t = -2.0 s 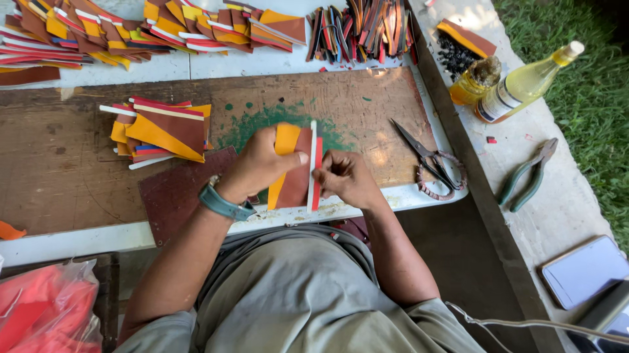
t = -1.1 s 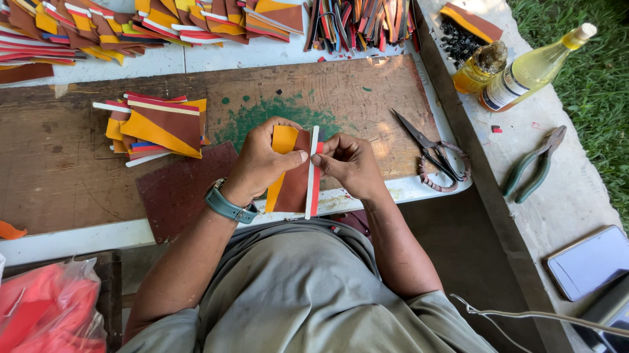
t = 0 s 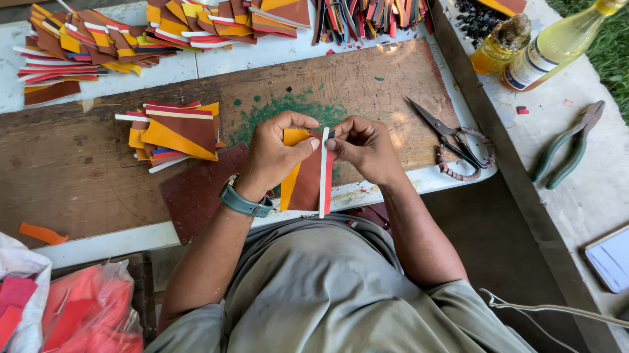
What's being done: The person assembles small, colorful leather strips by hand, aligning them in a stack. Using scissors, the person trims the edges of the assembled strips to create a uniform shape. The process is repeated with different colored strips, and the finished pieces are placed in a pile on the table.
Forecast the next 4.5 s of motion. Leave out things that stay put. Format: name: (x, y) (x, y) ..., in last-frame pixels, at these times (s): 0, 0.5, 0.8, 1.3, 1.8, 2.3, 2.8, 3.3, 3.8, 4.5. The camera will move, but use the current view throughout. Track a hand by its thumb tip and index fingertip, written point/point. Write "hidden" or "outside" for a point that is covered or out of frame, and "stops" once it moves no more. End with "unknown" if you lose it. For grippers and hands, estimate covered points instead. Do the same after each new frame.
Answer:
yellow and brown leather piece with white and red strips: (308, 174) (309, 175) (300, 175) (302, 136) (309, 138) (309, 136) (304, 128) (310, 133) (313, 131) (305, 153)
left hand: (317, 141)/(314, 126) (314, 141)/(313, 138) (307, 141)/(310, 132) (313, 161)/(316, 146) (317, 164)/(314, 140) (318, 160)/(310, 127) (313, 167)/(312, 142) (317, 179)/(323, 148) (321, 173)/(318, 140) (317, 168)/(318, 161)
right hand: (330, 142)/(333, 140) (325, 138)/(328, 139) (319, 147)/(320, 145) (330, 160)/(329, 153) (334, 162)/(336, 160) (332, 161)/(335, 162) (332, 167)/(326, 148) (337, 176)/(333, 167) (337, 174)/(338, 164) (331, 172)/(332, 175)

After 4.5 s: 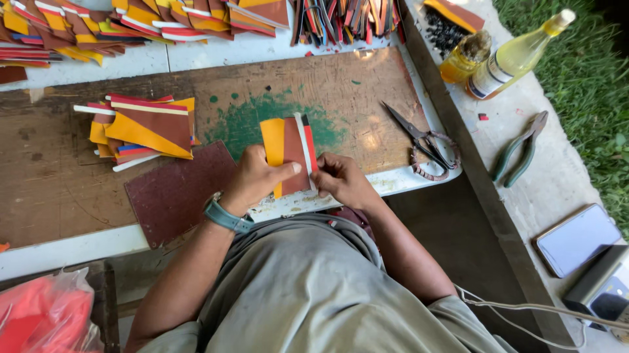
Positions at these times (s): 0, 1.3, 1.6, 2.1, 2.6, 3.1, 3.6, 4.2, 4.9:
yellow and brown leather piece with white and red strips: (289, 152) (294, 153) (294, 153) (294, 153) (274, 146) (269, 147) (283, 158) (293, 140) (296, 146)
scissors with wrapped handles: (421, 140) (438, 136) (435, 138) (437, 141) (428, 135) (425, 136) (449, 123) (349, 153) (352, 156)
left hand: (299, 167)/(299, 161) (242, 153)/(234, 152) (269, 155)/(264, 141) (313, 171)/(328, 157) (317, 168)/(317, 142) (314, 162)/(319, 138) (296, 140)/(296, 130) (324, 108)/(327, 59) (328, 119)/(328, 66)
right hand: (312, 172)/(313, 175) (451, 160)/(458, 140) (451, 163)/(451, 142) (447, 162)/(451, 143) (430, 153)/(445, 139) (433, 155)/(442, 138) (421, 147)/(430, 140) (333, 173)/(336, 168) (332, 162)/(335, 169)

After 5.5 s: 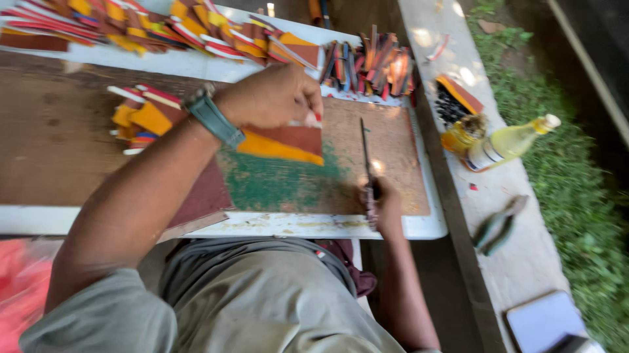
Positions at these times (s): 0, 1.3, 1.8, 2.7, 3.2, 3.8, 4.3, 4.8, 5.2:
yellow and brown leather piece with white and red strips: (283, 140) (174, 107) (174, 107) hidden hidden hidden hidden hidden hidden
stack of assembled leather pieces: (143, 118) (143, 118) (143, 118) (157, 127) (202, 125) (253, 116) (191, 130) (188, 120) (204, 117)
scissors with wrapped handles: (371, 178) (388, 168) stops
left hand: (310, 124)/(313, 118) (281, 126)/(281, 119) (267, 118)/(269, 110) (164, 129)/(126, 113) (181, 107)/(168, 88) (204, 95)/(184, 81) (155, 94)/(151, 91) (176, 101)/(158, 93) (188, 101)/(180, 84)
right hand: (377, 176)/(367, 185) (308, 129)/(310, 112) (299, 120)/(298, 109) (168, 143)/(182, 92) (210, 124)/(223, 104) (258, 113)/(261, 103) (173, 128)/(202, 97) (180, 131)/(204, 104) (203, 128)/(215, 102)

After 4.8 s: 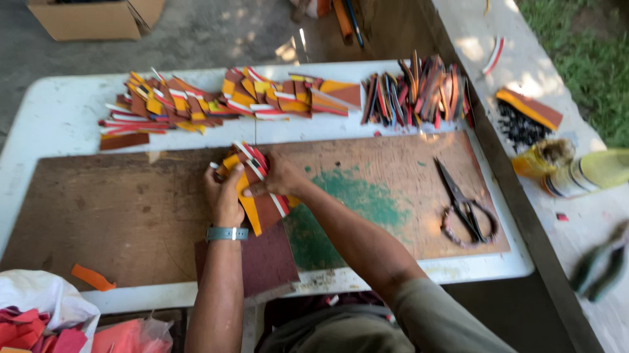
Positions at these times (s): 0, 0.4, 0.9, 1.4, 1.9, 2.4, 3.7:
stack of assembled leather pieces: (252, 186) (269, 186) (292, 178) (284, 174) (289, 180) (290, 173) (450, 121)
scissors with wrapped handles: (461, 203) (461, 203) (453, 189) (479, 202) (465, 188) (475, 197) (611, 221)
left hand: (237, 169)/(220, 163) (252, 176)/(241, 157) (286, 174)/(276, 148) (282, 176)/(263, 148) (279, 183)/(259, 154) (276, 174)/(262, 151) (450, 128)/(427, 103)
right hand: (246, 200)/(261, 164) (268, 195)/(272, 164) (437, 194)/(452, 169) (370, 149)/(369, 136) (453, 188)/(467, 165) (463, 207)/(465, 189) (462, 131)/(468, 113)

